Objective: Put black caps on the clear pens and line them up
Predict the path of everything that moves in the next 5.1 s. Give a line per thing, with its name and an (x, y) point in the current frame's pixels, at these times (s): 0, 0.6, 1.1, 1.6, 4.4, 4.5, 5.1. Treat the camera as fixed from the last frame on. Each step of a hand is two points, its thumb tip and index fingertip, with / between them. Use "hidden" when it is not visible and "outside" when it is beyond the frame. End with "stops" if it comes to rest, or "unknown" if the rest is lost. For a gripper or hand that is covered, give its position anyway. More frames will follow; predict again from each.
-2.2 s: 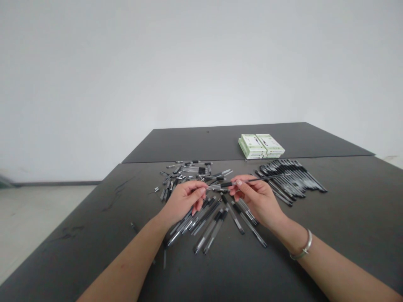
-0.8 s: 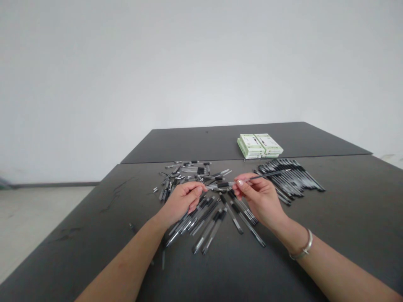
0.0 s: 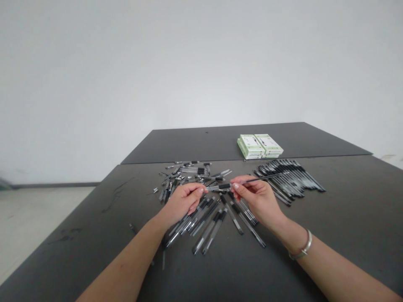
clear pen with black grip: (211, 189) (213, 193) (210, 189) (211, 194) (202, 183) (203, 184) (208, 187)
thin black ink refill: (257, 180) (247, 189) (231, 185) hidden hidden hidden hidden
left hand: (205, 189)/(208, 194) (209, 193)/(211, 197) (205, 189)/(206, 195) (210, 198)/(210, 202) (200, 183)/(203, 187) (202, 184)/(205, 189) (205, 189)/(208, 194)
right hand: (233, 186)/(231, 184) (238, 180)/(223, 185) (243, 178)/(239, 178) (228, 187)/(223, 187) (232, 180)/(229, 177) (235, 181)/(232, 178) (235, 187)/(234, 183)

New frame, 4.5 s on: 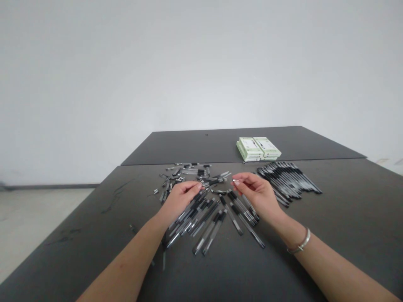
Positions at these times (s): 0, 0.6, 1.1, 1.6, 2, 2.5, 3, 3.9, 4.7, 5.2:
clear pen with black grip: (204, 185) (209, 188) (210, 189) (210, 191) stops
small pen tip: (234, 180) (235, 185) (233, 187) (230, 189) (230, 190) stops
left hand: (202, 185)/(205, 190) (205, 189)/(209, 195) (206, 190)/(210, 194) (207, 192)/(210, 195) (206, 192)/(210, 195) (206, 191)/(210, 194) (207, 193)/(211, 196) (207, 193)/(211, 196) stops
right hand: (234, 182)/(232, 179) (235, 187)/(234, 184) (234, 190)/(232, 186) (232, 191)/(228, 188) (231, 190)/(230, 191) (231, 193)/(229, 188) (232, 189)/(233, 204) (229, 194)/(231, 203) stops

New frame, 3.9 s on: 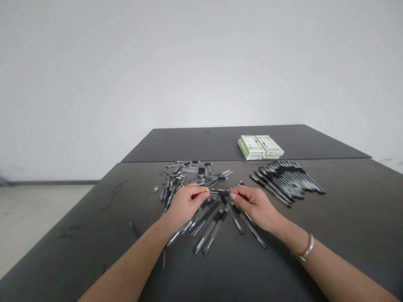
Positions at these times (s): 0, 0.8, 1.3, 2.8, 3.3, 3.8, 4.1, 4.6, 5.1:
clear pen with black grip: (213, 193) (213, 192) (213, 192) (191, 175) (195, 178) (200, 180) (204, 184) (210, 188) (210, 189)
clear and black pen cap: (219, 192) (219, 192) (219, 192) (219, 192) (216, 189) (226, 185) (233, 186) (236, 188) (237, 188)
left hand: (208, 193)/(213, 196) (208, 193)/(212, 195) (206, 191)/(211, 196) (190, 175)/(193, 178) unknown
right hand: (231, 195)/(232, 203) (231, 194)/(232, 204) (230, 195)/(231, 203) (232, 194)/(227, 193) (220, 189)/(219, 191) (227, 187)/(227, 186) (233, 187)/(231, 185) (232, 190)/(230, 187) (234, 191)/(234, 189)

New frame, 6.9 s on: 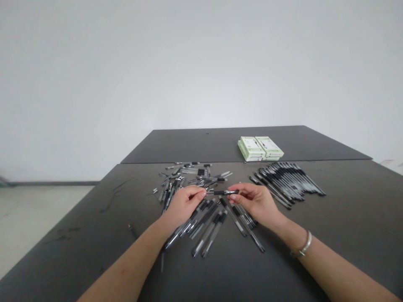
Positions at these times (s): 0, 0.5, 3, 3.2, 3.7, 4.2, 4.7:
clear pen with black grip: (210, 192) (202, 185) hidden (202, 184) (204, 186) (207, 190) (209, 191)
clear and black pen cap: (232, 192) (232, 187) (225, 185) (229, 184) (236, 185) (232, 189) (230, 191)
left hand: (205, 192)/(209, 199) (198, 186)/(201, 190) unknown
right hand: (230, 196)/(228, 191) (232, 190)/(230, 187) (226, 187)/(219, 183) (232, 187)/(225, 182) (234, 187)/(231, 184) (230, 191)/(227, 187) (227, 194)/(225, 190)

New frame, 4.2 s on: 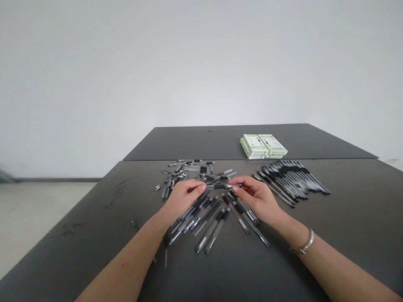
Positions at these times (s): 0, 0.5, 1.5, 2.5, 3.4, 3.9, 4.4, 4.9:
clear pen with black grip: (210, 187) (212, 188) (231, 182) (271, 193) hidden hidden hidden hidden
clear and black pen cap: (236, 186) (234, 189) (247, 176) hidden hidden hidden hidden hidden
clear pen barrel with black grip: hidden hidden hidden (252, 197) (253, 199) (238, 189) (213, 189) (206, 185)
left hand: (206, 187)/(209, 193) (206, 188)/(211, 193) (211, 197)/(216, 190) (207, 192)/(212, 192) (202, 186)/(207, 187) (204, 184)/(209, 186) (212, 195)/(214, 196) (205, 187)/(208, 190)
right hand: (233, 188)/(230, 185) (230, 191)/(229, 188) (236, 180)/(232, 180) (259, 184)/(265, 186) (247, 187)/(251, 192) (237, 178)/(242, 188) (218, 186)/(219, 192) (218, 208)/(214, 211)

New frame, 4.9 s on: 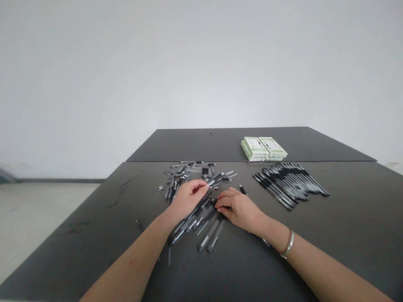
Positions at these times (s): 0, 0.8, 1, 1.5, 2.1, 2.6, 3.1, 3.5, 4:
clear pen barrel with black grip: (208, 185) (209, 185) (208, 184) (203, 176) (203, 177) (202, 180) (203, 182) stops
thin black ink refill: hidden hidden (210, 212) (221, 180) (237, 169) (237, 171) (236, 174) (236, 176) (243, 172)
left hand: (208, 187)/(211, 191) (208, 187)/(211, 191) (207, 186)/(210, 190) (201, 178)/(204, 180) (199, 178)/(203, 181) (198, 177)/(200, 184) (199, 178)/(201, 186) (201, 180)/(203, 188) (201, 180)/(203, 187)
right hand: (220, 208)/(216, 211) (220, 209)/(219, 209) (220, 206)/(220, 208) (236, 183)/(236, 186) (257, 167)/(254, 168) (259, 167)/(255, 168) (256, 169)/(253, 171) (253, 171)/(250, 173) (262, 167)/(258, 168)

